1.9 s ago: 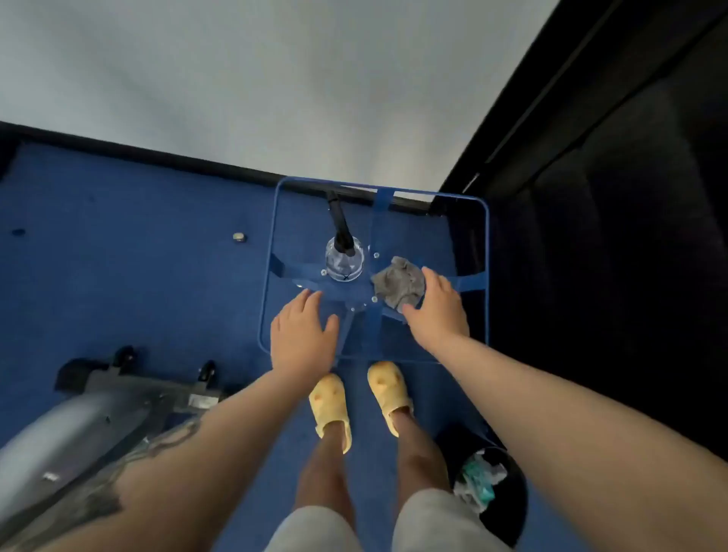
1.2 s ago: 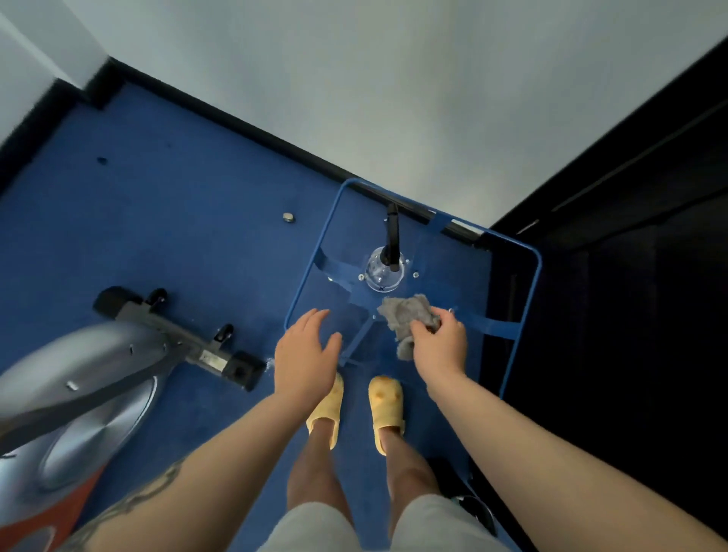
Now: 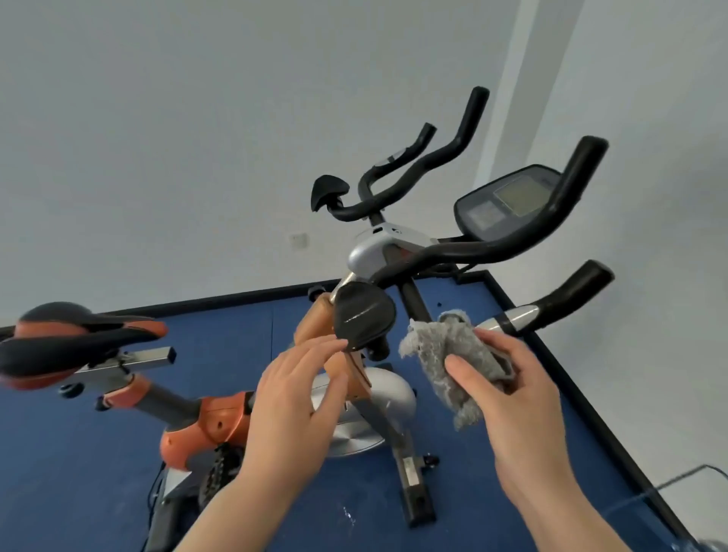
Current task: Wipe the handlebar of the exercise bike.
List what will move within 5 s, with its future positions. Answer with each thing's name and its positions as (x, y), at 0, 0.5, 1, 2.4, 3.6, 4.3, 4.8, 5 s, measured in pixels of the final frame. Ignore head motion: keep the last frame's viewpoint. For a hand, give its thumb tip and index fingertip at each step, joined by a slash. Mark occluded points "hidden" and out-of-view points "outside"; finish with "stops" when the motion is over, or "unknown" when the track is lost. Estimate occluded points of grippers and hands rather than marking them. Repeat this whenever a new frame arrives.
gray rag: (455, 356) (357, 295) (368, 302) (354, 307) (367, 307) (415, 302) (415, 319) (414, 330)
left hand: (344, 371)/(355, 342) (328, 312)/(336, 282) (330, 308)/(342, 283) (321, 295)/(338, 283) (349, 288)/(361, 272) (371, 285)/(379, 283) (372, 287)/(383, 282) (408, 286)/(420, 270)
right hand: (447, 364)/(467, 336) (365, 292)/(365, 276) (374, 307)/(376, 287) (353, 302)/(365, 298) (371, 300)/(379, 294) (411, 300)/(426, 312) (416, 322)/(416, 308) (422, 321)/(425, 307)

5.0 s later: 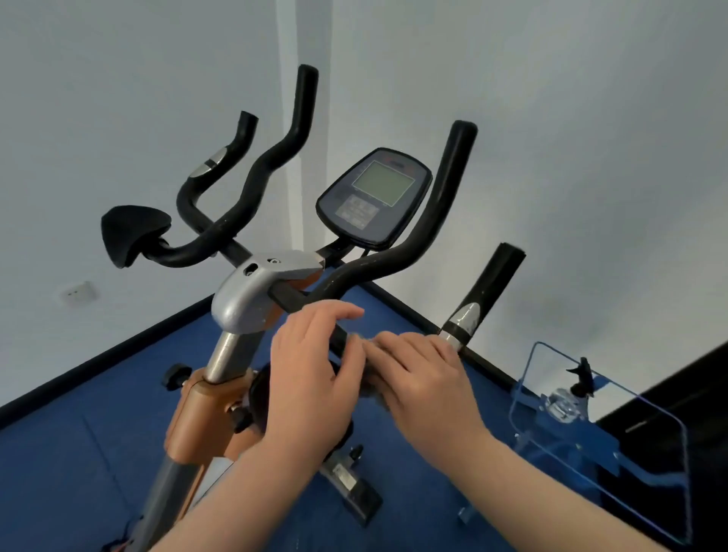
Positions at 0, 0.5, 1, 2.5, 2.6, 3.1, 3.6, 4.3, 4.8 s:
gray rag: (371, 381) (437, 349) (456, 315) (483, 304) (492, 274) (419, 355) (366, 355) (345, 339) (348, 339)
left hand: (357, 340)/(363, 314) (389, 331)/(397, 326) (387, 332)/(397, 328) (383, 329)/(394, 331) (383, 328)/(394, 330) (335, 338)/(351, 329) (302, 338)/(310, 326) (287, 336)/(287, 334) (270, 340)/(280, 340)
right hand: (375, 366)/(368, 347) (450, 332)/(439, 316) (448, 297)/(455, 288) (495, 300)/(513, 283) (498, 269)/(519, 248) (409, 375)/(410, 344) (350, 357)/(364, 348) (331, 334)/(341, 331) (339, 335)/(340, 328)

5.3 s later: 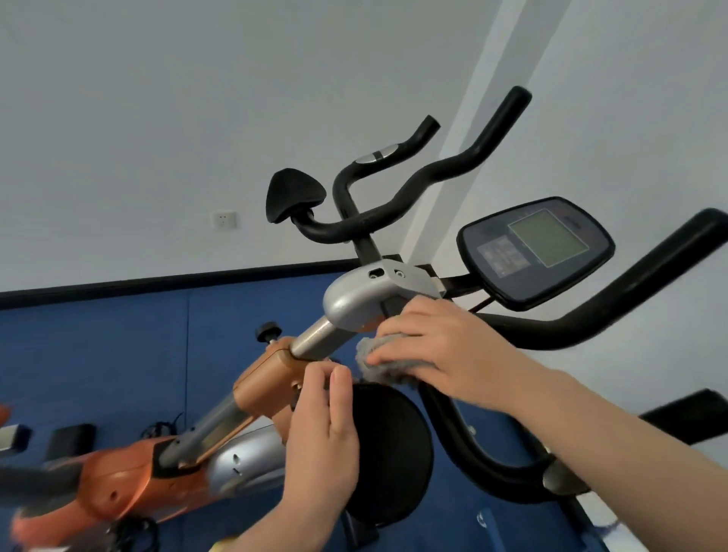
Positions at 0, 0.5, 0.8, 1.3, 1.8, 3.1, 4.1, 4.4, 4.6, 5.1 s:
gray rag: (386, 357) (447, 329) (420, 334) (500, 319) (562, 322) (693, 238) (563, 313) (575, 322) (496, 314) (407, 339)
left hand: (333, 369)/(355, 383) (341, 369)/(367, 377) (378, 334)/(391, 328) (435, 342)/(451, 325) (499, 315)/(519, 310) (511, 323)/(527, 316) (485, 302)/(501, 298) (435, 312)/(450, 301) (399, 328)/(416, 322) (372, 328)/(386, 329)
right hand: (393, 369)/(372, 359) (443, 328)/(426, 317) (428, 348)/(409, 332) (513, 349)/(500, 320) (574, 340)/(561, 316) (712, 247)/(725, 222) (564, 317)/(567, 313) (601, 305)/(599, 303) (479, 318)/(485, 301) (400, 342)/(395, 317)

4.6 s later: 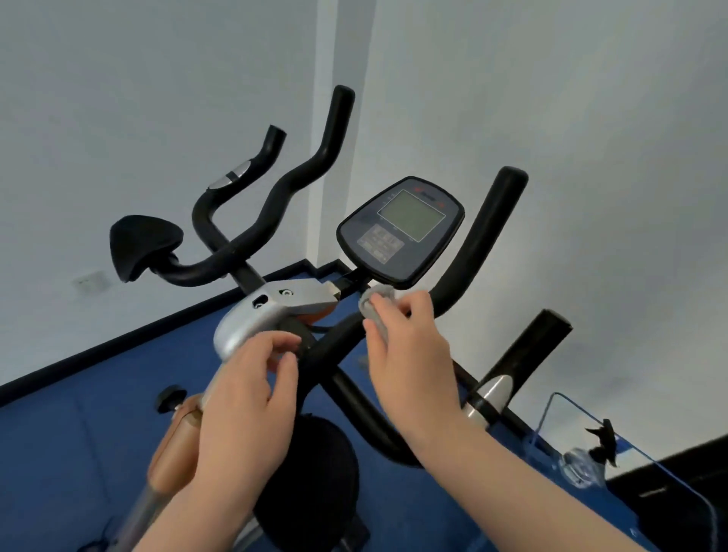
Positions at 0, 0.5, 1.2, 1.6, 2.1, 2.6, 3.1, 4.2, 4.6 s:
gray rag: (377, 306) (302, 361) (307, 325) (288, 321) (295, 320) (294, 319) (359, 386) (364, 395) (304, 437)
left hand: (291, 353)/(306, 341) (264, 364)/(278, 359) (265, 374)/(278, 371) (262, 382)/(279, 377) (263, 384)/(280, 380) (262, 386)/(281, 387) (262, 386)/(282, 386) (287, 391)/(302, 383) (231, 435)/(237, 427)
right hand: (362, 316)/(365, 297) (295, 367)/(284, 344) (306, 321)/(304, 304) (272, 330)/(269, 321) (289, 332)/(287, 318) (286, 323)/(285, 311) (343, 392)/(348, 380) (351, 388)/(355, 382) (287, 439)/(310, 409)

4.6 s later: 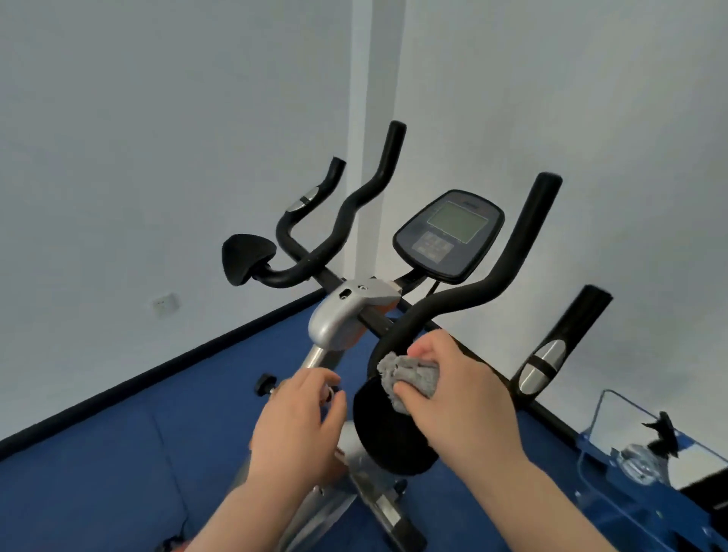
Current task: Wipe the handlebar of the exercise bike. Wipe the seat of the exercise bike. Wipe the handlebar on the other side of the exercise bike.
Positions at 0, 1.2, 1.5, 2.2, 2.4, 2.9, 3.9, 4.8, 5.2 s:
gray rag: (407, 378) hidden hidden hidden hidden outside outside (168, 274) (243, 230)

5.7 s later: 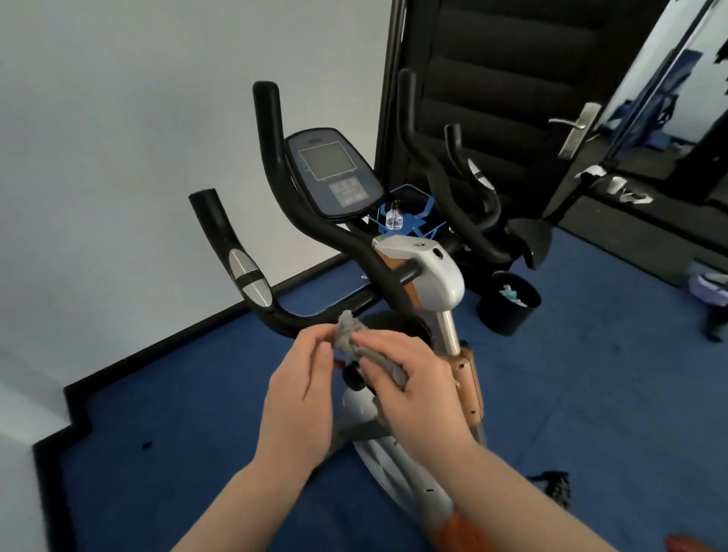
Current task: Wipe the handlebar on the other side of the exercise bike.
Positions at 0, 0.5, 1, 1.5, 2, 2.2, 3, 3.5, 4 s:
gray rag: (362, 346) (377, 334) (393, 333) (411, 323) (407, 407) (408, 439) (365, 340) (413, 336) (408, 284)
left hand: (326, 342)/(351, 332) (358, 342)/(371, 330) (358, 342)/(376, 331) (357, 345)/(380, 333) (356, 346)/(377, 339) (357, 344)/(378, 336) (336, 336)/(361, 343) (376, 304)/(387, 311) (362, 322)/(373, 304)
right hand: (360, 362)/(346, 335) (402, 375)/(377, 343) (430, 347)/(401, 323) (415, 334)/(413, 303) (404, 379)/(397, 409) (396, 404)/(406, 439) (356, 357)/(349, 330) (425, 355)/(411, 336) (400, 295)/(407, 285)

